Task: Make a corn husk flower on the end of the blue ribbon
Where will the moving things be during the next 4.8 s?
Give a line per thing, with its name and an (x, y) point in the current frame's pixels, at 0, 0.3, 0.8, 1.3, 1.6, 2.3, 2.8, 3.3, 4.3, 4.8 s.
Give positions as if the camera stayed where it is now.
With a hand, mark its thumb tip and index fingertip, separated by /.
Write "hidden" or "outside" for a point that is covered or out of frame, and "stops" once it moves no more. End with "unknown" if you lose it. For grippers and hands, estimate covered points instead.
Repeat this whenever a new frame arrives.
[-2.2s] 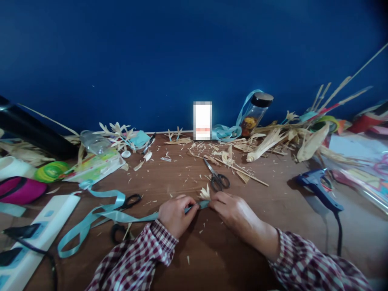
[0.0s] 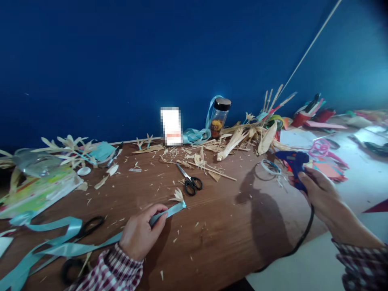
blue hot glue gun: (296, 163) (293, 163) (213, 202) (200, 207) (204, 203) (213, 193) (198, 207) (206, 202) (205, 207) (200, 206)
long light blue ribbon: (68, 249) (64, 248) (60, 250) stops
left hand: (165, 213)/(166, 211) (163, 214)/(166, 214) (161, 216)/(165, 216) (162, 216)/(165, 216) (161, 216)/(165, 217) (163, 216)/(166, 216) (162, 217)/(165, 216) (161, 217)/(165, 216) (162, 220)/(171, 219) (162, 220)/(171, 218)
right hand: (297, 171)/(297, 168) (291, 175)/(294, 178) (224, 215)/(222, 213) (212, 217)/(209, 215) (214, 214)/(212, 212) (222, 207)/(228, 216) (208, 215)/(206, 209) (215, 213)/(212, 207) (215, 219)/(213, 218) (209, 214)/(209, 214)

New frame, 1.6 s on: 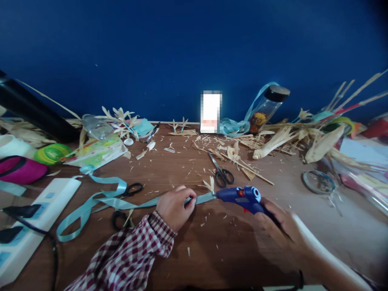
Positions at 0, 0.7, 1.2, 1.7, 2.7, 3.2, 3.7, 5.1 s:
blue hot glue gun: (244, 198) (256, 190) (234, 200) (246, 197) (244, 202) (237, 199) (234, 199) (240, 201)
right hand: (254, 213)/(249, 209) (266, 208)/(270, 220) (246, 211)/(240, 205) (257, 212)/(250, 205) (254, 218)/(249, 216) (247, 211)/(244, 211) (248, 214)/(243, 211) (256, 211)/(258, 225)

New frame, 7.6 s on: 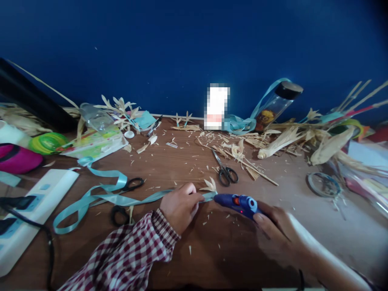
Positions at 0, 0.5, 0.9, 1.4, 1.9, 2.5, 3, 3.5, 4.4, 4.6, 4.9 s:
blue hot glue gun: (241, 205) (238, 200) (240, 200) (241, 200) (241, 200) (241, 203) (243, 208) (238, 203) (276, 194) (287, 190) (317, 192)
right hand: (253, 213)/(253, 221) (249, 209)/(247, 217) (251, 210)/(251, 217) (250, 209)/(253, 217) (251, 208)/(252, 217) (253, 213)/(253, 220) (254, 216)/(256, 224) (251, 212)/(251, 219) (288, 211)/(289, 202) (294, 205)/(299, 199) (318, 207)/(329, 204)

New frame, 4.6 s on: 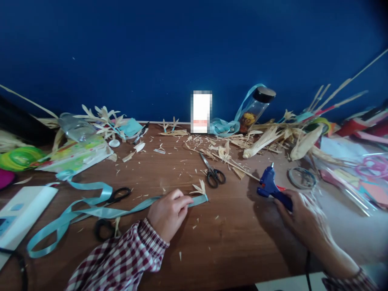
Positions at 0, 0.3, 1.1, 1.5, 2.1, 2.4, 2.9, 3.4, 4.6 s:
blue hot glue gun: (270, 187) (296, 186) (299, 190) stops
long light blue ribbon: (98, 212) (100, 211) (97, 212) (99, 214) (100, 205) (102, 203) (102, 202) (105, 203) (112, 202)
small corn husk flower: (200, 188) (200, 188) (200, 188) (200, 189) (206, 180) (206, 182) (205, 186) (204, 185) (202, 187)
left hand: (184, 203)/(192, 203) (184, 201)/(188, 202) (188, 205)/(189, 205) (194, 198)/(196, 198) (199, 198)/(204, 191) (193, 198)/(199, 198) (181, 199)/(198, 196) (194, 199)/(196, 200) (200, 200)/(202, 200)
right hand: (277, 200)/(281, 194) (298, 200)/(307, 196) (210, 193)/(205, 195) (208, 191)/(205, 192) (212, 187)/(207, 179) (209, 189)/(206, 183) (207, 190)/(208, 188) (206, 193)/(206, 183) (202, 195)/(204, 185)

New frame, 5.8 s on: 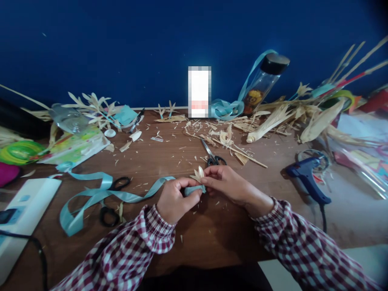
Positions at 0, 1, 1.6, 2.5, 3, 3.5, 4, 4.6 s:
left hand: (202, 191)/(202, 190) (199, 194)/(201, 195) (202, 194)/(203, 194) (200, 194)/(203, 194) (203, 191)/(199, 199) (205, 191)/(200, 196) stops
right hand: (200, 181)/(201, 182) (201, 185)/(207, 180) (200, 183)/(211, 174) (202, 181)/(210, 170) (202, 182)/(208, 169) (202, 181)/(208, 168) (200, 183)/(207, 170) (201, 183)/(201, 187)

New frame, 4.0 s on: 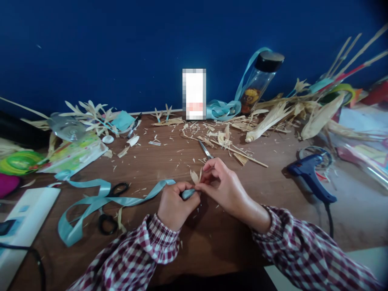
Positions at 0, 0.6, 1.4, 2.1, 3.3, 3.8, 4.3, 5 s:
long light blue ribbon: (107, 200) (106, 200) (108, 199) (106, 200) (105, 201) (102, 201) (100, 201) (92, 202)
small corn husk flower: (196, 176) (196, 179) (199, 179) (197, 178) (202, 171) (200, 168) (197, 169) (192, 177)
left hand: (199, 193)/(198, 196) (200, 194)/(198, 199) (201, 195)/(197, 200) (197, 193)/(197, 196) (189, 184)/(189, 191) (189, 183)/(189, 191) (188, 183)/(189, 190) (180, 176)/(181, 169)
right hand: (198, 187)/(205, 173) (198, 186)/(200, 191) (199, 185)/(200, 187) (198, 190)/(197, 192) (201, 183)/(206, 187) (200, 181)/(205, 186) (200, 181)/(200, 186) (198, 186)/(200, 172)

